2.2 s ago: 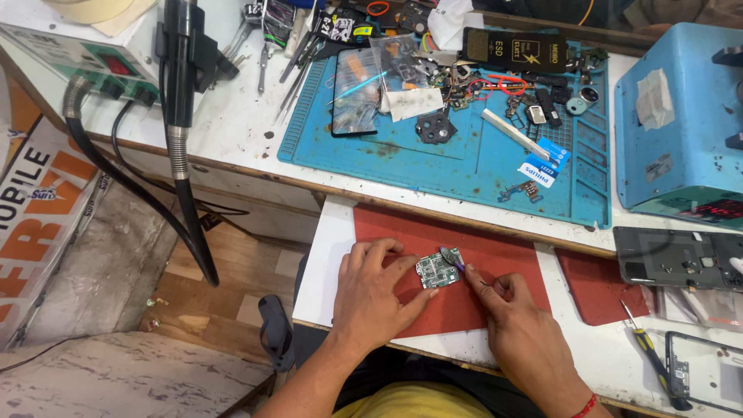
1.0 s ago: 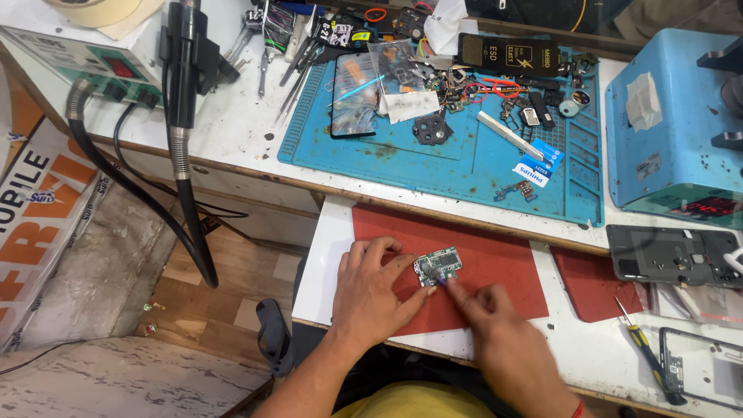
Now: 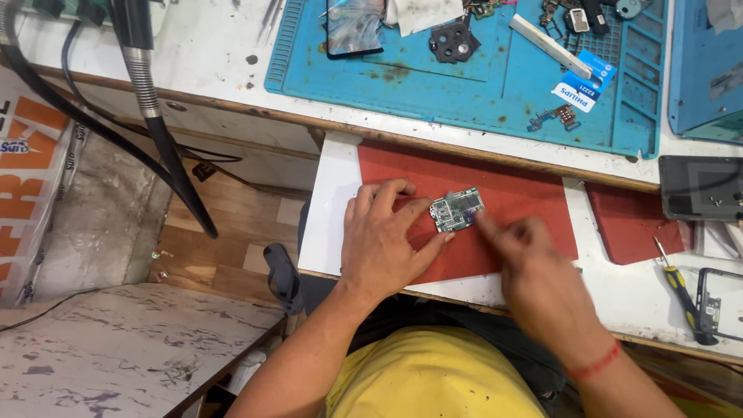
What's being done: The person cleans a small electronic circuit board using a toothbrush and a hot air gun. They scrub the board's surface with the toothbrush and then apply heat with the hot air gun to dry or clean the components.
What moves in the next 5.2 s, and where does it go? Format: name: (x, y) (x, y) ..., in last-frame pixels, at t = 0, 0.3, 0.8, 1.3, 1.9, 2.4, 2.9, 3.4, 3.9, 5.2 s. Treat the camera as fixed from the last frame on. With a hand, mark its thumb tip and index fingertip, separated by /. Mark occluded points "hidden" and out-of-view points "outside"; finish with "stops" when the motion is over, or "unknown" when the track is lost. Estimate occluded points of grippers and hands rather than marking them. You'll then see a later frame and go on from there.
small green circuit board: (455, 210) (454, 211) (468, 204) (459, 217) (461, 220) (459, 222) (462, 218) (457, 217) (460, 224) (466, 214)
purple toothbrush: (469, 214) (464, 201) (465, 209) (473, 213) (486, 209) (476, 207) (450, 227) (437, 229) (465, 227) (478, 219)
left hand: (446, 238)/(430, 203) (446, 237)/(427, 201) (451, 234)/(432, 198) (449, 246)/(428, 204) (453, 250)/(429, 209) (452, 247)/(427, 209) (447, 247)/(429, 215) (442, 244)/(423, 213) (450, 252)/(426, 221) (457, 243)/(437, 202)
right hand: (512, 259)/(480, 211) (508, 253)/(478, 204) (510, 256)/(479, 201) (519, 272)/(485, 209) (525, 270)/(503, 208) (522, 264)/(492, 205) (490, 271)/(459, 225) (467, 252)/(446, 218) (505, 277)/(472, 225) (527, 274)/(490, 218)

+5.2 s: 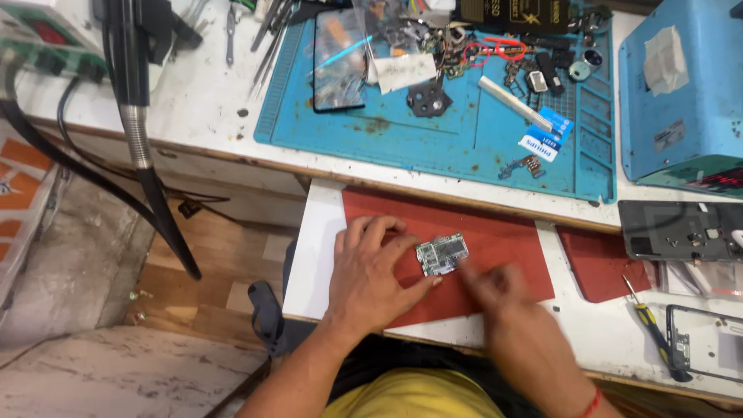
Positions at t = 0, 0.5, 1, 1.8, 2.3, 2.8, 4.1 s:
purple toothbrush: (454, 258) (440, 271) (452, 259) (460, 255) (455, 252) (440, 273) (466, 249)
left hand: (433, 282)/(414, 243) (434, 281)/(416, 245) (435, 293)/(410, 261) (435, 287)/(410, 259) (436, 286)/(413, 255) stops

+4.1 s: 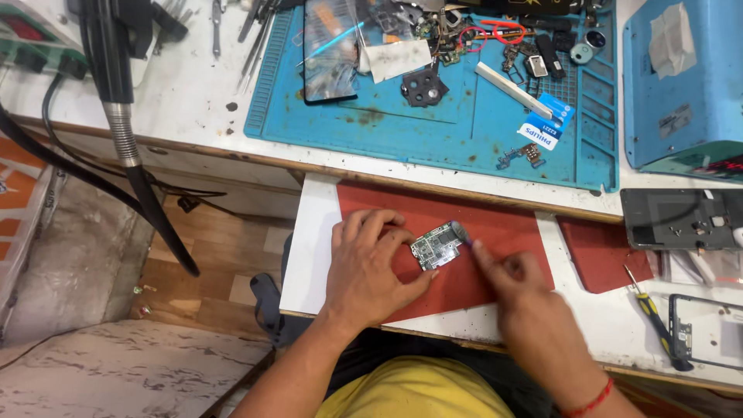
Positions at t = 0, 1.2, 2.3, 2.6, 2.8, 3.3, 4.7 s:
small green circuit board: (438, 246) (419, 224) (431, 244) (433, 246) (435, 248) (435, 249) (438, 241)
purple toothbrush: (467, 239) (441, 259) (444, 268) (450, 233) (450, 235) (451, 232) (436, 259)
left hand: (430, 275)/(410, 243) (432, 277)/(413, 223) (422, 273)/(406, 216) (425, 271)/(406, 229) (429, 275)/(405, 237) (428, 277)/(404, 244) (429, 272)/(408, 239)
right hand: (510, 307)/(472, 248) (490, 308)/(456, 256) (487, 308)/(451, 257) (491, 288)/(455, 241) (496, 297)/(452, 238) (496, 287)/(458, 236) (495, 296)/(453, 242)

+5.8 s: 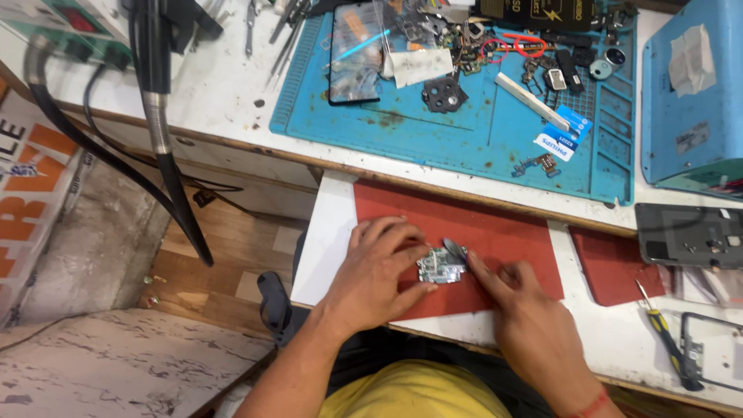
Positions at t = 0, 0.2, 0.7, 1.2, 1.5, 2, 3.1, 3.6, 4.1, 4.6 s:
purple toothbrush: (463, 258) (475, 250) (456, 258) (458, 264) (441, 272) (470, 254) (455, 258) (465, 253) (460, 270) (476, 248)
left hand: (431, 290)/(426, 251) (435, 285)/(422, 246) (434, 287)/(421, 246) (434, 286)/(423, 242) (435, 284)/(423, 237) (433, 285)/(421, 244) (438, 284)/(410, 256) (436, 283)/(410, 252) (440, 289)/(414, 253) (437, 283)/(418, 250)
right hand: (505, 316)/(470, 263) (516, 308)/(475, 253) (510, 297)/(461, 261) (506, 291)/(460, 249) (495, 303)/(449, 262) (513, 306)/(471, 254) (497, 312)/(460, 256) (501, 310)/(466, 258) (510, 315)/(472, 256) (517, 299)/(484, 240)

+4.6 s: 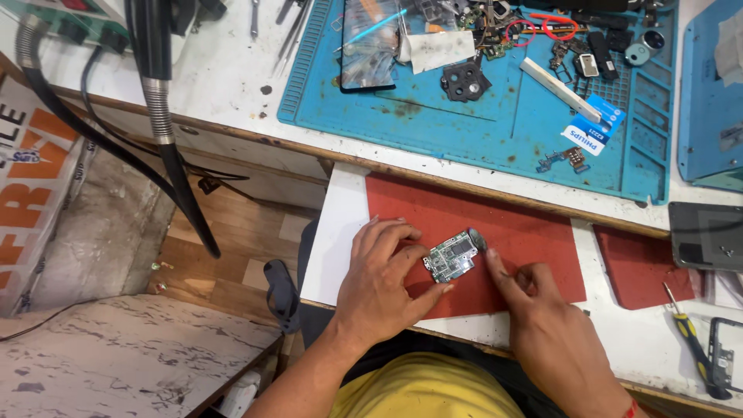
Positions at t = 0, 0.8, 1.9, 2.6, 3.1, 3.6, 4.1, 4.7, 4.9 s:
purple toothbrush: (484, 251) (468, 237) (458, 272) (452, 268) (471, 273) (459, 287) (423, 293) (409, 251) (413, 279)
left hand: (443, 289)/(423, 254) (441, 285)/(420, 256) (440, 283)/(420, 244) (433, 283)/(420, 247) (454, 298)/(437, 263) (437, 305)/(455, 323) (403, 322)/(417, 303) (384, 297)/(392, 258) (386, 331)/(397, 282)
right hand: (528, 305)/(493, 242) (504, 294)/(467, 243) (501, 322)/(465, 265) (502, 315)/(464, 257) (485, 304)/(486, 258) (468, 300)/(458, 267) (471, 265)/(453, 236) (451, 273)/(456, 235) (453, 271)/(456, 236)

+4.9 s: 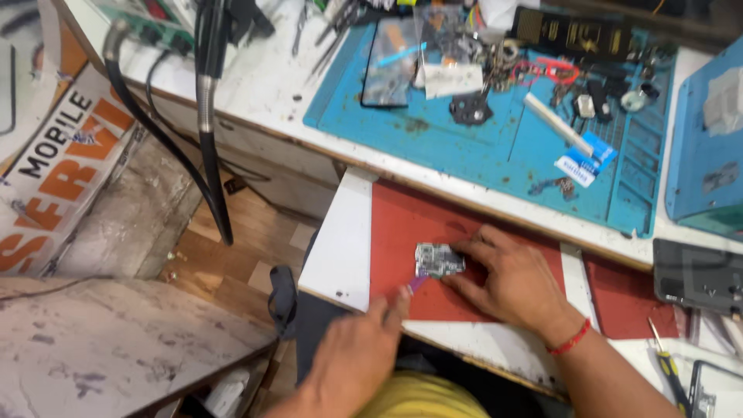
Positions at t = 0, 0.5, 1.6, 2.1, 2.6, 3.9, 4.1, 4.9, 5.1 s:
purple toothbrush: (412, 287) (423, 291) (424, 267) (434, 268) (426, 296) (430, 273) (422, 295) (409, 285) (423, 280)
left hand: (380, 331)/(397, 288) (386, 329)/(409, 293) (402, 301)/(412, 277) (399, 309)/(418, 277) (391, 330)/(415, 294) (394, 311)/(412, 281) (391, 332)/(409, 298) (380, 325)/(394, 290) (387, 325)/(407, 289)

